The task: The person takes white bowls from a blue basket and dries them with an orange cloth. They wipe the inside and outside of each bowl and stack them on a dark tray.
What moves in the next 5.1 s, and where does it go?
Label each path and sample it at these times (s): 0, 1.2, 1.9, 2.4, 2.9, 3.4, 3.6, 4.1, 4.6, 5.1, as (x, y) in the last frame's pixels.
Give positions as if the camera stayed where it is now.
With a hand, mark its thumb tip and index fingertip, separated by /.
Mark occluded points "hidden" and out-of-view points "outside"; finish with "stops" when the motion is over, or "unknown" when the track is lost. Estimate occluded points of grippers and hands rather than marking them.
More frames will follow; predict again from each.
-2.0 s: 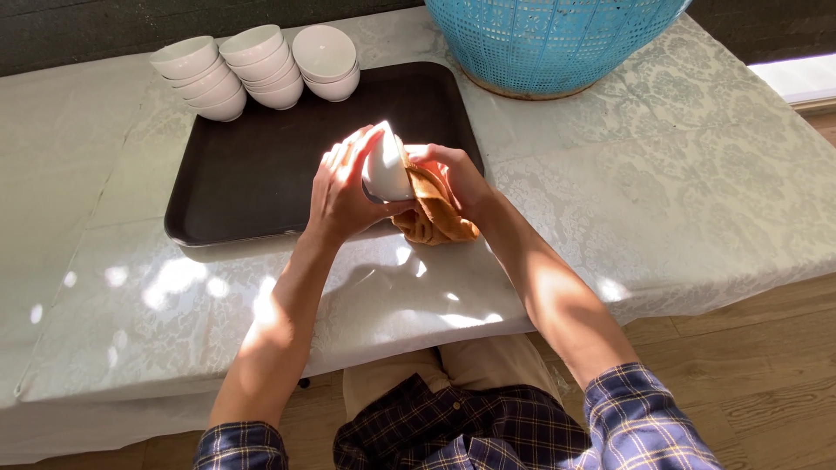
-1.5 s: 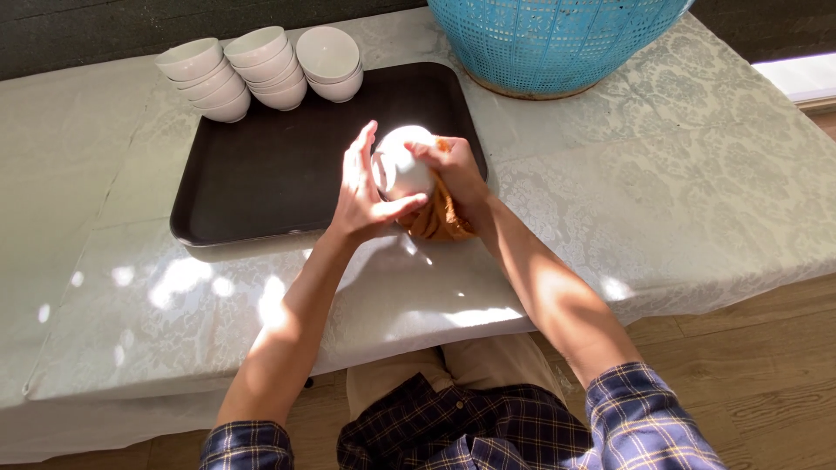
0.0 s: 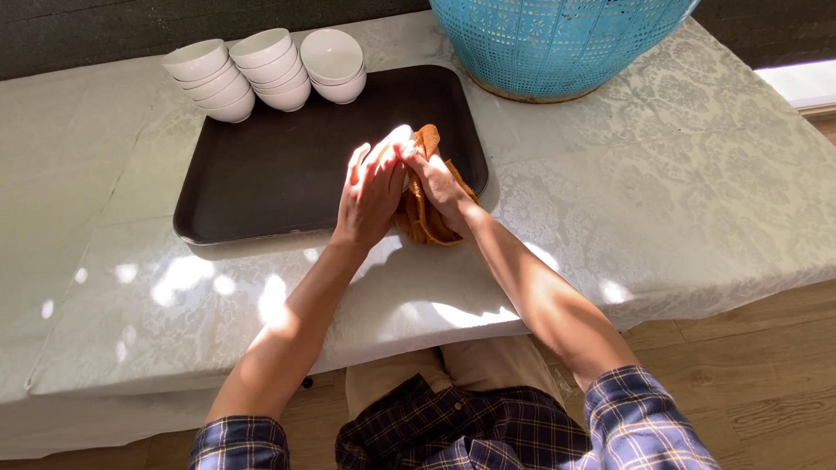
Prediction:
white bowl: (396, 159) (369, 149) (370, 145) (376, 148) (356, 72) (346, 43) (342, 48) (328, 48) (325, 45) (321, 46)
orange cloth: (428, 196) (423, 202) (423, 189) (421, 215) (400, 155) (382, 132) stops
left hand: (402, 172)/(407, 158) (362, 150)/(366, 135) (392, 165)/(350, 127) (404, 178)/(341, 134) (354, 150)/(316, 128) (334, 146)/(317, 138) stops
right hand: (392, 139)/(399, 164) (404, 148)/(408, 163) (424, 137)/(414, 158) (400, 180)/(389, 187) (385, 106)/(381, 115) (363, 56)/(368, 62) (360, 57)/(368, 63) (317, 94)/(345, 20) (319, 82)/(339, 30) (326, 82)/(333, 27)

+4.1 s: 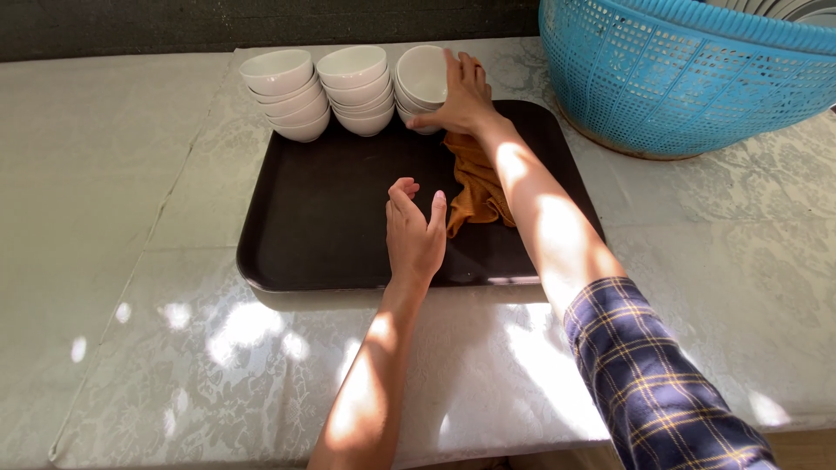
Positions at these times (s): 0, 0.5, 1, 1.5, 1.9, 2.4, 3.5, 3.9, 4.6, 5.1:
orange cloth: (477, 183) (477, 183) (477, 183) (477, 183) (477, 183) (477, 183) (485, 178) (496, 195) (510, 173) (502, 185)
left hand: (438, 195)/(416, 185) (436, 194)/(415, 187) (434, 194)/(415, 186) (435, 193)/(416, 187) (435, 193)/(416, 187) (436, 192)/(418, 188) (489, 215)/(449, 168) (498, 231)/(503, 231) (560, 155)/(565, 153) (557, 201)/(558, 197)
right hand: (406, 126)/(447, 48) (412, 114)/(438, 58) (426, 117)/(437, 55) (417, 117)/(425, 55) (418, 100)/(436, 57) (425, 112)/(434, 55) (493, 171)/(479, 173) outside/(675, 5) (599, 52)/(595, 69) (666, 12)/(660, 3)

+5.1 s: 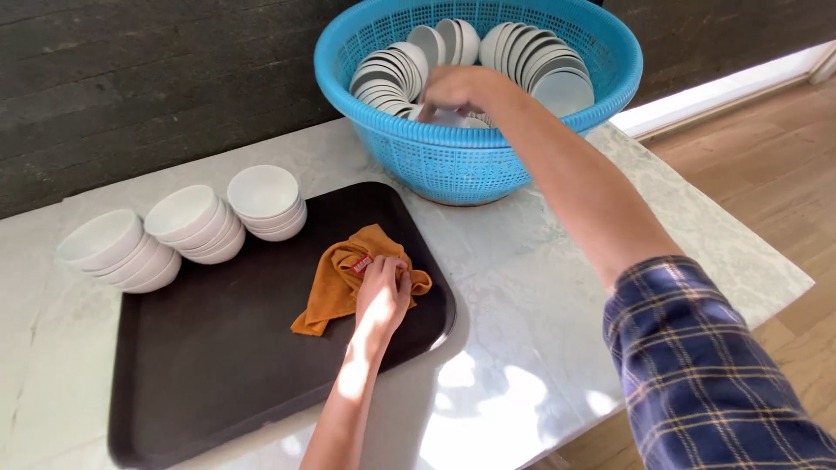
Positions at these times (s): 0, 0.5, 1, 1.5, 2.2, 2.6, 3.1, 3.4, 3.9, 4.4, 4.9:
orange cloth: (355, 274) (367, 295) (367, 295) (454, 330) (384, 337) (387, 354) (401, 340) (385, 358) (397, 349) (395, 366) (376, 389)
white bowl: (445, 117) (346, 253) (280, 341) (313, 341) (316, 342) (342, 363) (333, 332) (346, 345) (334, 339) (351, 342) (345, 358)
left hand: (404, 274)/(403, 271) (315, 339)/(326, 293) (211, 365)/(285, 324) (269, 358)/(308, 311) (266, 343)/(320, 322) (295, 344)/(348, 337) (313, 336)/(330, 305) (317, 334)/(351, 322) (322, 345)/(321, 301) (374, 371)/(321, 304) (303, 333)/(345, 343)
right hand: (421, 120)/(420, 107) (358, 266)/(363, 249) (407, 280)/(426, 246) (510, 249)/(502, 243) (367, 354)/(351, 321) (368, 350)/(354, 349) (353, 376)/(339, 353) (358, 352)/(372, 350) (365, 373)/(355, 374) (383, 326)/(367, 306) (349, 382)/(346, 380)

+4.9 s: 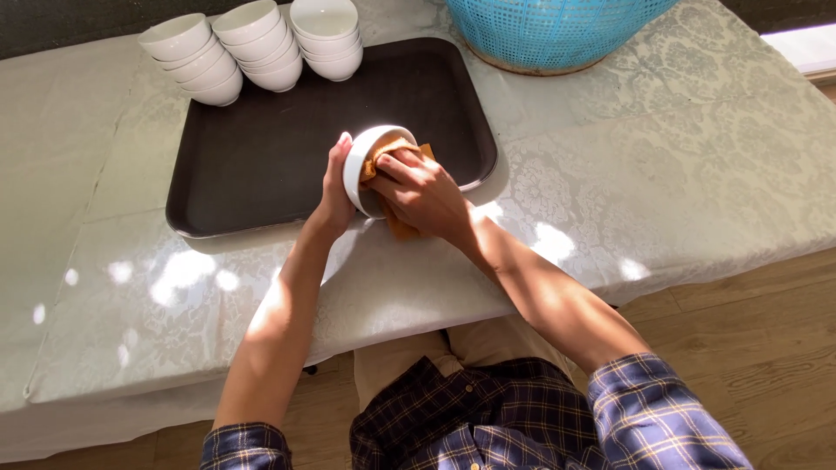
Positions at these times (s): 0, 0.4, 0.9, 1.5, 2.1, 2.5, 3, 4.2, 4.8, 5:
orange cloth: (398, 183) (407, 193) (412, 186) (410, 195) (410, 215) (401, 238) (403, 209) (432, 219) (418, 181) (405, 165)
white bowl: (375, 170) (374, 163) (368, 161) (373, 159) (378, 145) (387, 164) (369, 160) (401, 153) (360, 137) (358, 145)
left hand: (339, 130)/(378, 156) (338, 122)/(383, 154) (327, 133)/(357, 148) (354, 145)/(369, 143) (390, 162)/(354, 115) (368, 144)/(375, 135) (335, 123)/(383, 137) (378, 155)/(392, 143) (329, 125)/(340, 115) (350, 136)/(350, 119)
right hand: (375, 183)/(372, 184) (380, 202)/(371, 173) (407, 181)/(408, 145) (392, 192)/(370, 167) (406, 134)/(390, 152) (378, 160)/(389, 173) (377, 192)/(350, 166) (403, 124)/(403, 139) (396, 158)/(406, 129) (377, 176)/(370, 153)

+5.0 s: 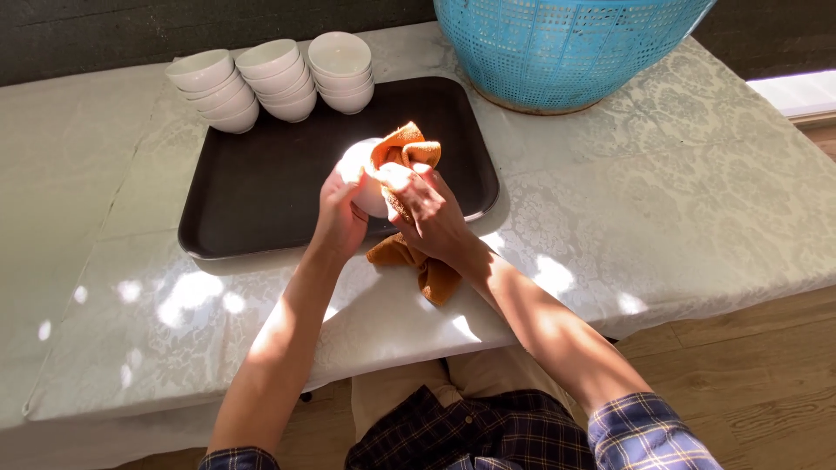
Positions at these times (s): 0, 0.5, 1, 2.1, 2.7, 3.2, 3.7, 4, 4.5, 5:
orange cloth: (413, 196) (414, 207) (418, 222) (431, 240) (399, 171) (442, 247) (431, 253) (436, 260) (416, 228) (432, 246)
white bowl: (368, 176) (361, 171) (363, 169) (386, 172) (378, 185) (404, 166) (392, 164) (391, 172) (391, 218) (396, 194)
left hand: (362, 167)/(362, 151) (352, 165)/(348, 151) (362, 167)/(353, 150) (357, 163)/(372, 147) (375, 172)/(393, 158) (427, 208)/(420, 207) (404, 202)/(411, 187) (417, 220)/(365, 145) (397, 182)/(398, 200) (424, 228)/(391, 159)
right hand: (386, 206)/(380, 184) (390, 202)/(396, 169) (392, 199)/(401, 172) (432, 152)/(422, 141) (379, 198)/(372, 172) (429, 164)/(419, 155) (410, 186)/(409, 177) (403, 191)/(410, 179) (409, 220)/(396, 209) (417, 177)/(407, 182)

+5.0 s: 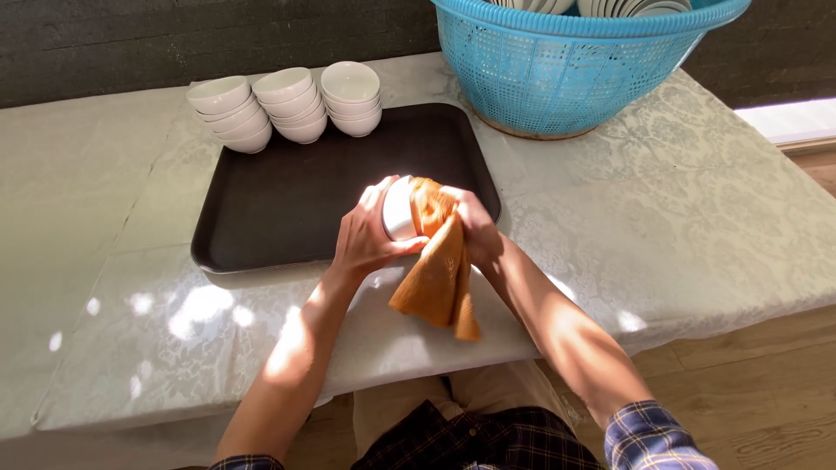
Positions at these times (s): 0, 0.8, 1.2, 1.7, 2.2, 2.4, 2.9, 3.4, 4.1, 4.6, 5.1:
orange cloth: (436, 261) (427, 270) (455, 237) (424, 221) (435, 263) (435, 263) (411, 176) (375, 135) (389, 150) stops
white bowl: (402, 210) (407, 206) (412, 207) (391, 205) (405, 178) (401, 175) (392, 96) (347, 70) stops
left hand: (429, 244)/(398, 178) (394, 191)/(392, 173) (395, 191)/(395, 192) (389, 191)/(397, 190) (414, 215)/(422, 212) (411, 212)/(416, 205) (375, 186)/(365, 168) (352, 179)/(350, 168) (358, 184)/(353, 172) stops
right hand: (423, 195)/(414, 199) (415, 185)/(422, 197) (476, 157)/(475, 174) (391, 222)/(386, 196) (416, 200)/(411, 212) (419, 203)/(423, 204) (412, 115)/(413, 124) (366, 80)/(371, 84) (339, 104)/(370, 81) (346, 100)/(372, 92) (354, 101)/(378, 60)

